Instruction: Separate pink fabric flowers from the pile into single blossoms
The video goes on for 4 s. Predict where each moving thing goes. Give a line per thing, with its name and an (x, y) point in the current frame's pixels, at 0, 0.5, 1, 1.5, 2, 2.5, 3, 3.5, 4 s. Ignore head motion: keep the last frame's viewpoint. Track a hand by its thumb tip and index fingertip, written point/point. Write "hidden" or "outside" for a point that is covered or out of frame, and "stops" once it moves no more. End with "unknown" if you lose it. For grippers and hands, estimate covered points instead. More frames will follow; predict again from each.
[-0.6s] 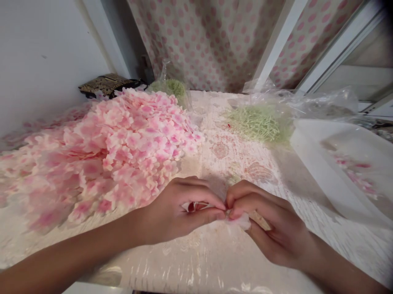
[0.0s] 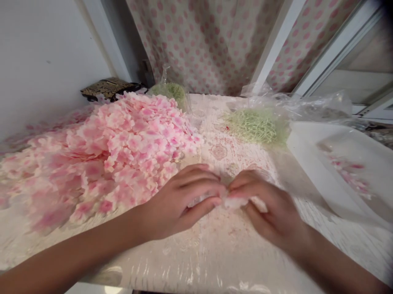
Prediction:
pink fabric blossom: hidden hidden hidden (207, 176) (216, 187) (218, 192) (223, 195) (229, 192) (219, 202)
pink fabric blossom: hidden hidden hidden hidden hidden hidden hidden (203, 162) (215, 191)
left hand: (217, 199)/(223, 193) (195, 165)/(201, 154) (193, 159)/(194, 159) (210, 180)/(208, 175) (215, 191)/(216, 173) (214, 196)/(223, 182) (194, 141)/(197, 141) (204, 162)/(198, 168) (213, 192)/(214, 196)
right hand: (250, 196)/(241, 197) (290, 154)/(284, 144) (252, 169)/(247, 174) (229, 189)/(232, 191) (220, 194)/(226, 201) (220, 194)/(219, 190) (229, 191)/(227, 193) (230, 190)/(228, 194) (228, 197)/(222, 201)

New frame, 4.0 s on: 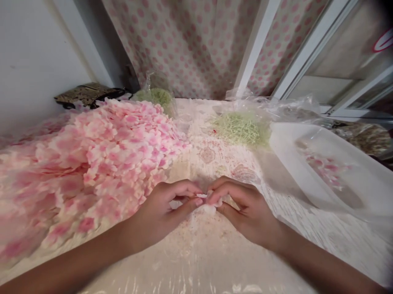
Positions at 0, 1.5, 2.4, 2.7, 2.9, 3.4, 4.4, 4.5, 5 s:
pink fabric blossom: (208, 208) hidden (223, 212) (221, 217) (221, 219) (220, 217) hidden hidden hidden
right hand: (217, 202)/(211, 207) (226, 205)/(215, 212) (229, 209)/(227, 219) (226, 214)/(222, 223) (224, 217)/(219, 226) (219, 213)/(223, 214) (223, 191)/(215, 196) (221, 193)/(217, 200) (225, 184)/(220, 189)

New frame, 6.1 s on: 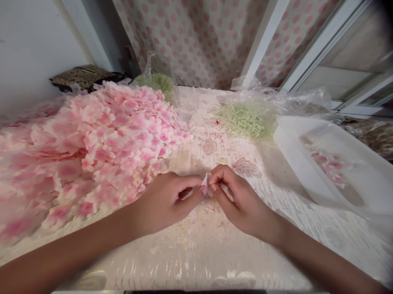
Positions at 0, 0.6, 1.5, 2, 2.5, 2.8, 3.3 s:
pink fabric blossom: (206, 185) (211, 188) (217, 199) (209, 200) (208, 198) (209, 196) (216, 200)
pink fabric blossom: hidden hidden (197, 180) (202, 186) (205, 186) (209, 188) hidden
left hand: (203, 190)/(194, 202) (181, 165)/(176, 169) (194, 180)/(189, 183) (206, 191)/(192, 200) (201, 191)/(190, 204) (202, 196)/(193, 206) (205, 191)/(204, 200)
right hand: (213, 186)/(211, 187) (219, 184)/(215, 187) (216, 197)/(210, 201) (216, 196)/(210, 197) (213, 197)/(211, 199) (213, 193)/(211, 193) (224, 196)/(217, 203)

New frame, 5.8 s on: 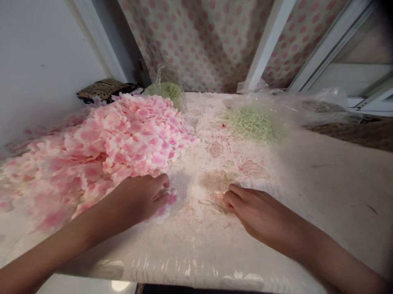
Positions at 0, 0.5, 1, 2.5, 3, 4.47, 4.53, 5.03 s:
pink fabric blossom: (171, 198) (210, 184) (219, 192) (222, 220) (225, 199) (223, 213) (223, 213) (227, 205)
left hand: (166, 193)/(157, 198) (207, 183)/(192, 196) (216, 191)/(207, 204) (196, 230)/(212, 222) (222, 192)/(216, 204) (216, 204)/(214, 215) (216, 206)/(214, 215) (217, 205)/(219, 199)
right hand: (241, 206)/(235, 214) (230, 192)/(223, 191) (225, 196)/(225, 197) (221, 221)/(222, 223) (232, 202)/(231, 203) (229, 208)/(224, 214) (228, 209)/(224, 213) (239, 200)/(232, 205)

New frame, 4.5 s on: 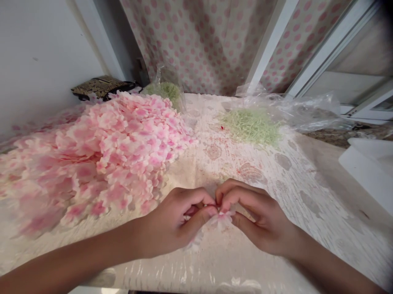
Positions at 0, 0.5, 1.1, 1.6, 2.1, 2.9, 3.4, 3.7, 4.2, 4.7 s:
pink fabric blossom: (222, 218) (226, 210) hidden hidden hidden hidden hidden hidden hidden hidden
left hand: (215, 210)/(213, 220) (216, 209)/(218, 203) (201, 180)/(205, 179) (214, 215)/(212, 222) (212, 213)/(214, 213) unknown
right hand: (227, 214)/(223, 218) (238, 204)/(232, 209) (303, 174)/(287, 171) (243, 176)/(242, 185) (243, 168)/(242, 175) unknown

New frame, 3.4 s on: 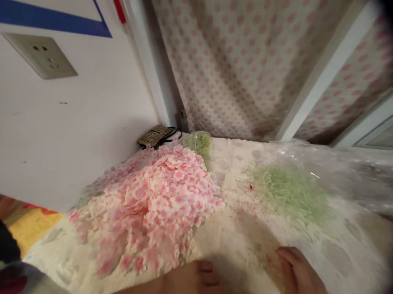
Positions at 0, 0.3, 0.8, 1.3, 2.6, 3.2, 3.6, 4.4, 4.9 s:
pink fabric blossom: hidden hidden hidden (198, 201) (236, 274) (237, 293) outside outside outside
left hand: outside outside/(236, 293) (186, 173)/(187, 172) (198, 194)/(195, 201) (232, 279)/(232, 287) (226, 288)/(229, 293) outside outside (227, 292)/outside
right hand: (283, 261)/(275, 253) (278, 263)/(268, 247) (276, 270)/(267, 258) (271, 268)/(262, 265) outside outside outside outside outside

